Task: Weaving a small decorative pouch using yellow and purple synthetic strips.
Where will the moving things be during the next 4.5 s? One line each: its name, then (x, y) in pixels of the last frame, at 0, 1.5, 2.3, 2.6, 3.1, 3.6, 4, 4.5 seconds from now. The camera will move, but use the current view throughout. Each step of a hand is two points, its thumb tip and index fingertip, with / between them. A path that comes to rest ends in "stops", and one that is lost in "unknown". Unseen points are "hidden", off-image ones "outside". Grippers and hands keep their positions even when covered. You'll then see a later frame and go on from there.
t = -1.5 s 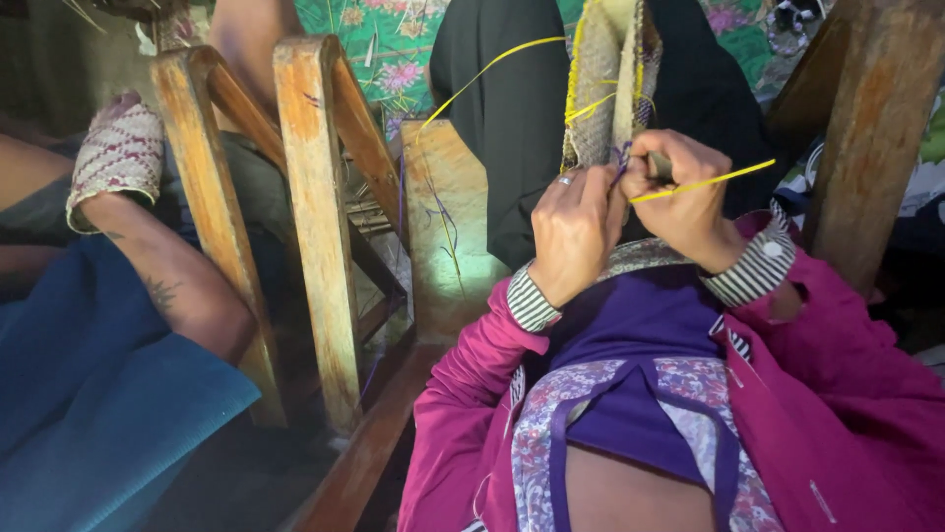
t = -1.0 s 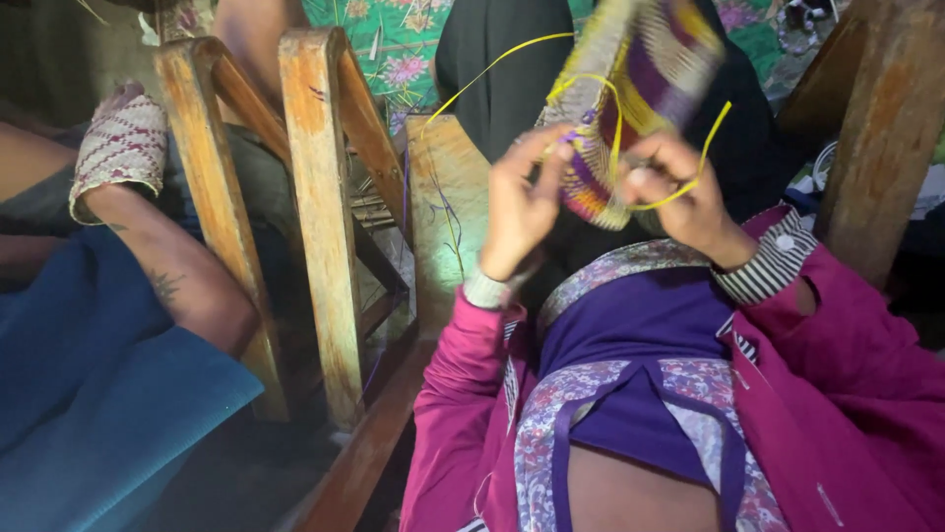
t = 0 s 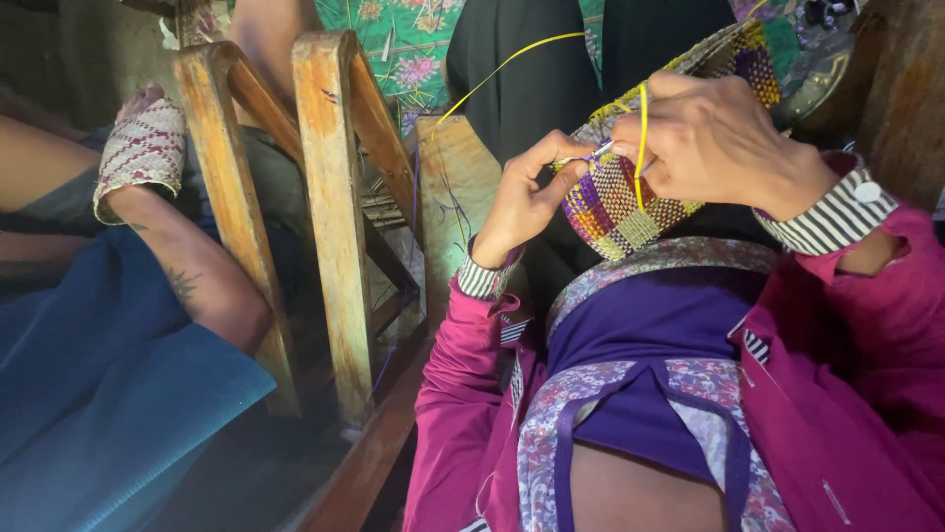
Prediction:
yellow and purple woven pouch: (664, 136) (682, 146) (678, 138) (671, 139) (666, 132) (663, 131) (673, 117) (663, 119)
small metal weaving tool: (608, 148) (645, 136) (636, 183) (624, 175) (599, 156) (595, 152) (608, 149) hidden
left hand: (586, 165)/(597, 153) (583, 106)/(589, 108) (583, 160)/(578, 143) (572, 152)/(574, 144) (559, 142)/(567, 143) (563, 152)/(570, 142) (593, 168)/(584, 156) (580, 168)/(583, 151)
right hand: (651, 144)/(646, 148) (620, 135)/(625, 115) (610, 190)/(607, 134) (613, 185)/(614, 128) (582, 167)/(588, 157) (589, 159)/(590, 154) (605, 160)/(616, 154) (642, 137)/(648, 138)

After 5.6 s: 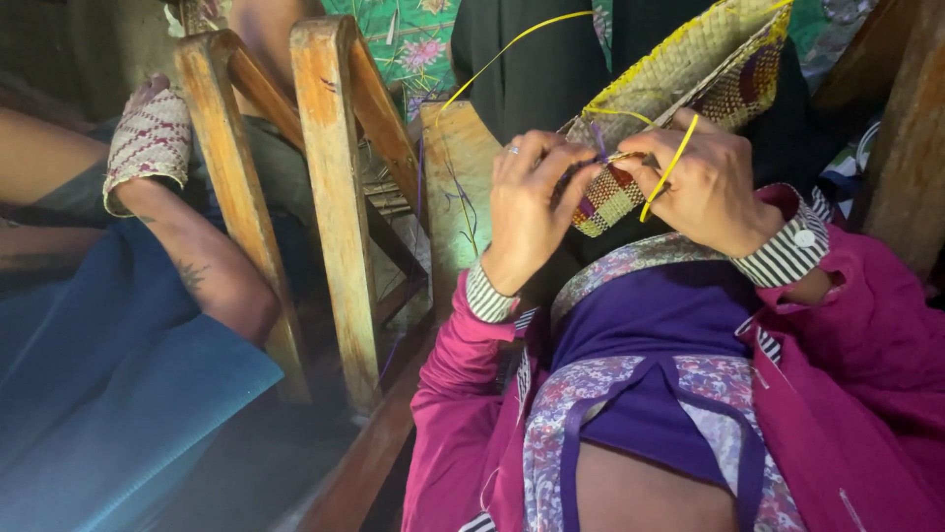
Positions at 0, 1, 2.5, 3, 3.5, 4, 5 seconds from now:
yellow and purple woven pouch: (676, 112) (663, 105) (668, 107) (687, 93) (672, 129) (670, 110) (669, 112)
small metal weaving tool: (620, 157) hidden (610, 160) (624, 178) hidden hidden hidden
left hand: (599, 170)/(589, 158) (586, 158)/(582, 145) (601, 174)/(598, 162) (610, 190)/(612, 170) (588, 176)/(590, 162) (582, 142)/(586, 149) (559, 152)/(568, 158)
right hand: (620, 155)/(622, 151) (651, 148)/(652, 151) (624, 156)/(611, 153) (644, 183)/(631, 172) (706, 150)/(680, 147) (614, 164)/(607, 159) (625, 159)/(620, 152)

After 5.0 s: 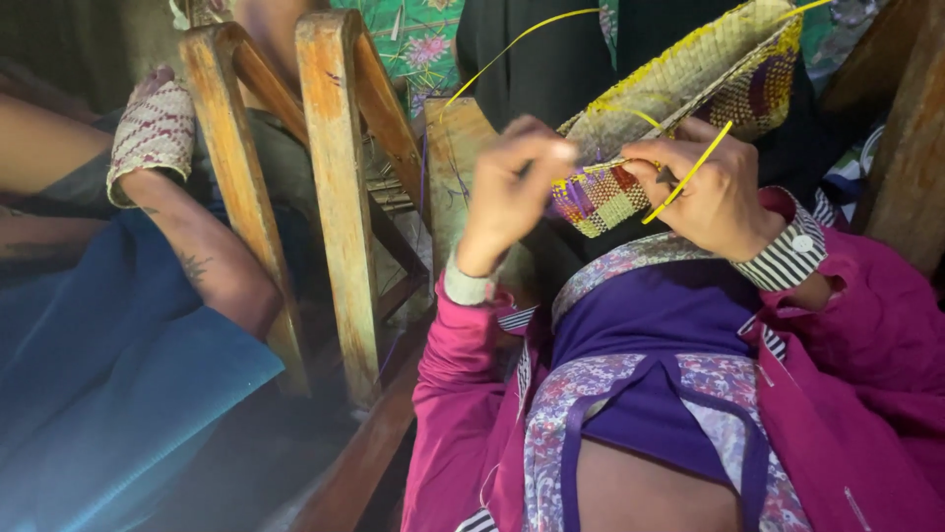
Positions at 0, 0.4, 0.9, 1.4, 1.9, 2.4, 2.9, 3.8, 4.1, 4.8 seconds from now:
yellow and purple woven pouch: (679, 112) (707, 146) (700, 172) (623, 132) (629, 133) (651, 120) (726, 140) (678, 88) (679, 94) (649, 97)
small metal weaving tool: hidden hidden hidden hidden hidden (594, 160) (630, 203) hidden hidden (587, 116)
left hand: (568, 149)/(577, 156) (637, 183)/(636, 182) (682, 181)/(684, 170) (516, 124)/(518, 132) (580, 186)/(582, 174) (562, 178)/(561, 159) (613, 205)/(603, 193) (573, 147)/(583, 124) (576, 155)/(581, 143) (542, 133)/(561, 120)
right hand: (633, 158)/(628, 152) (660, 191)/(660, 183) (704, 197)/(703, 185) (594, 182)/(587, 182) (616, 167)/(613, 163) (607, 157)/(605, 149) (653, 211)/(635, 200) (635, 129)/(622, 82) (630, 132)/(627, 126) (600, 109)/(591, 106)

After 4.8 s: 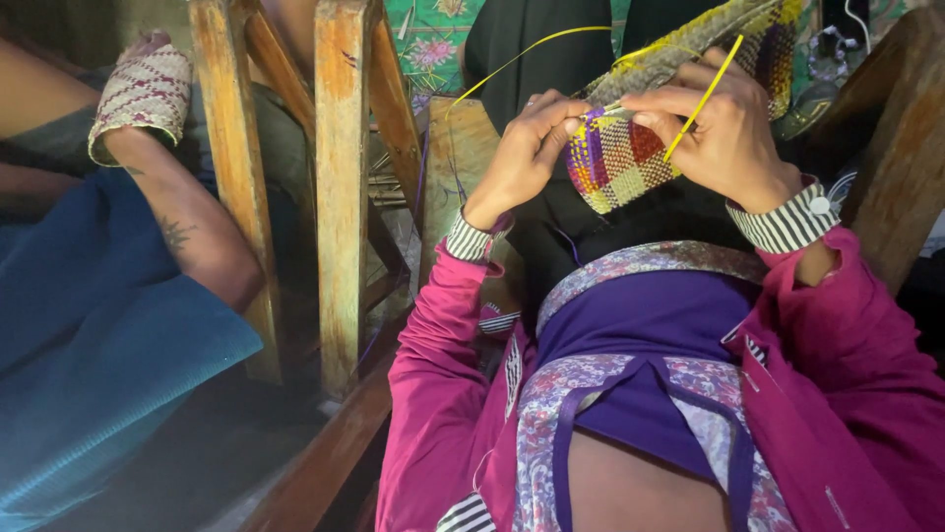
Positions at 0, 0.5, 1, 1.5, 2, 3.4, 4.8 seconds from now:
yellow and purple woven pouch: (685, 98) (689, 99) (692, 101) (688, 112) (686, 112) (720, 123) (687, 115)
small metal weaving tool: (620, 111) (604, 119) (622, 120) (639, 122) (638, 131) (634, 190) hidden
left hand: (576, 122)/(594, 113) (597, 131)/(611, 134) (584, 129)/(597, 115) (588, 166)/(586, 162) (599, 146)/(603, 154) (623, 198)/(616, 179) (574, 165)/(576, 168)
right hand: (634, 106)/(626, 102) (617, 110)/(603, 104) (629, 113)/(634, 103) (619, 140)/(632, 133) (616, 141)/(627, 135) (648, 189)/(646, 184) (634, 146)/(636, 137)

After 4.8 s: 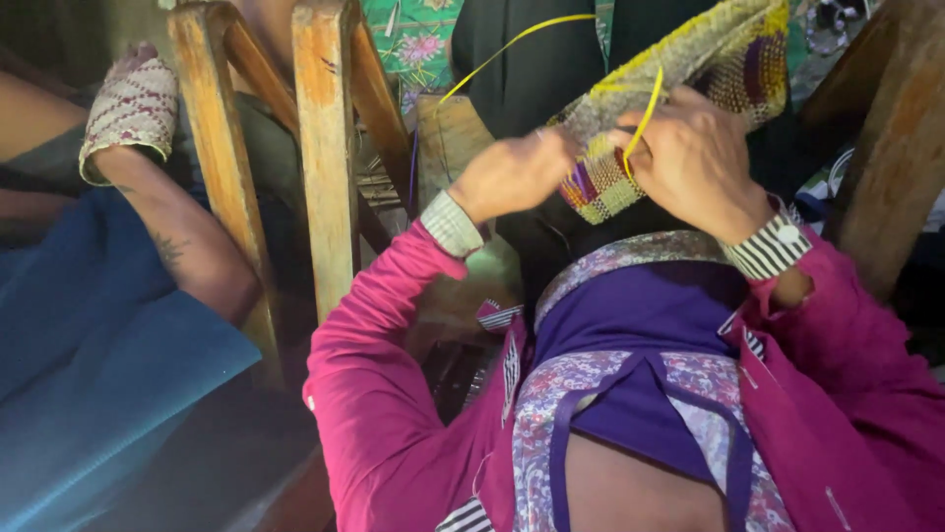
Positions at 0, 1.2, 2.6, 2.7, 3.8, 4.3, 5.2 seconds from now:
yellow and purple woven pouch: (673, 103) (679, 108) (683, 99) (686, 98) (683, 97) (700, 90) (699, 116)
small metal weaving tool: hidden hidden (613, 157) (613, 158) (611, 166) (674, 122) hidden
short purple strip: hidden (576, 148) (600, 177) (600, 177) (598, 171) (605, 177) (515, 106)
left hand: (560, 160)/(563, 163) (564, 124)/(564, 124) (584, 164)/(589, 145) (584, 163)/(587, 146) (596, 173)/(593, 159) (592, 175)/(594, 163) (501, 91)/(500, 102)
right hand: (621, 138)/(623, 129) (621, 138)/(628, 139) (625, 161)/(634, 166) (626, 160)/(633, 166) (614, 177)/(626, 175) (685, 132)/(695, 136) (641, 169)/(637, 167)

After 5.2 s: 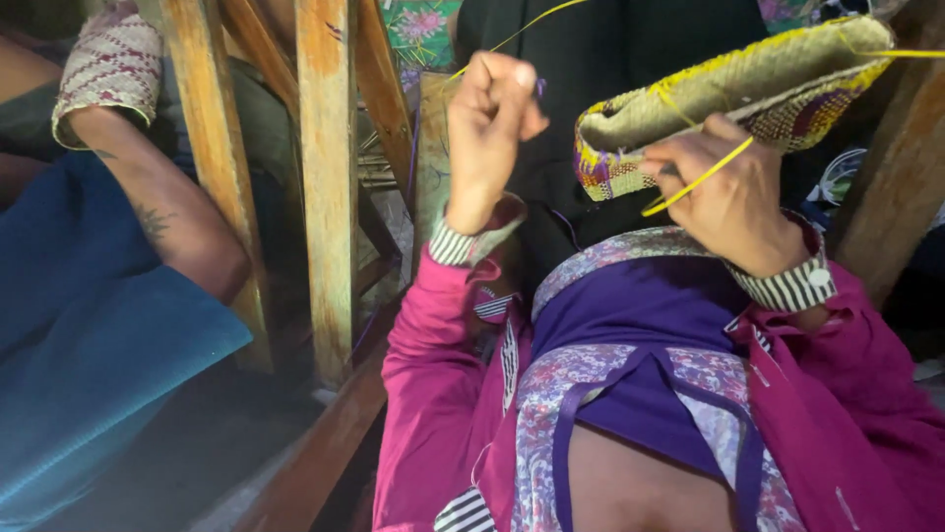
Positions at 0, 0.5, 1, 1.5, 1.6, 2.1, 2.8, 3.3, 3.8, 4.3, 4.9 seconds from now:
yellow and purple woven pouch: (723, 109) (727, 93) (723, 95) (726, 92) (721, 90) (719, 96) (737, 92) (738, 94) (728, 94) (738, 98) (728, 99)
small metal weaving tool: hidden hidden hidden hidden hidden hidden (639, 136) hidden hidden hidden (681, 123)
short purple strip: (539, 89) hidden hidden hidden hidden hidden hidden hidden hidden hidden (548, 132)
left hand: (526, 72)/(523, 84) (601, 152)/(614, 140) (594, 135)/(600, 129) (620, 132)/(599, 124) (619, 151)/(606, 126) (587, 152)/(576, 144) (628, 158)/(625, 125) (626, 150)/(619, 144) (614, 134)/(610, 143) (595, 141)/(602, 140) (512, 89)/(527, 76)
right hand: (658, 162)/(655, 160) (642, 121)/(657, 127) (639, 128)/(655, 131) (640, 122)/(653, 121) (641, 123)/(654, 122) (633, 132)/(644, 127) (651, 137)/(656, 131) (644, 139)/(659, 135) (641, 141)/(648, 131) (647, 139)/(656, 139) (664, 126)/(672, 122)

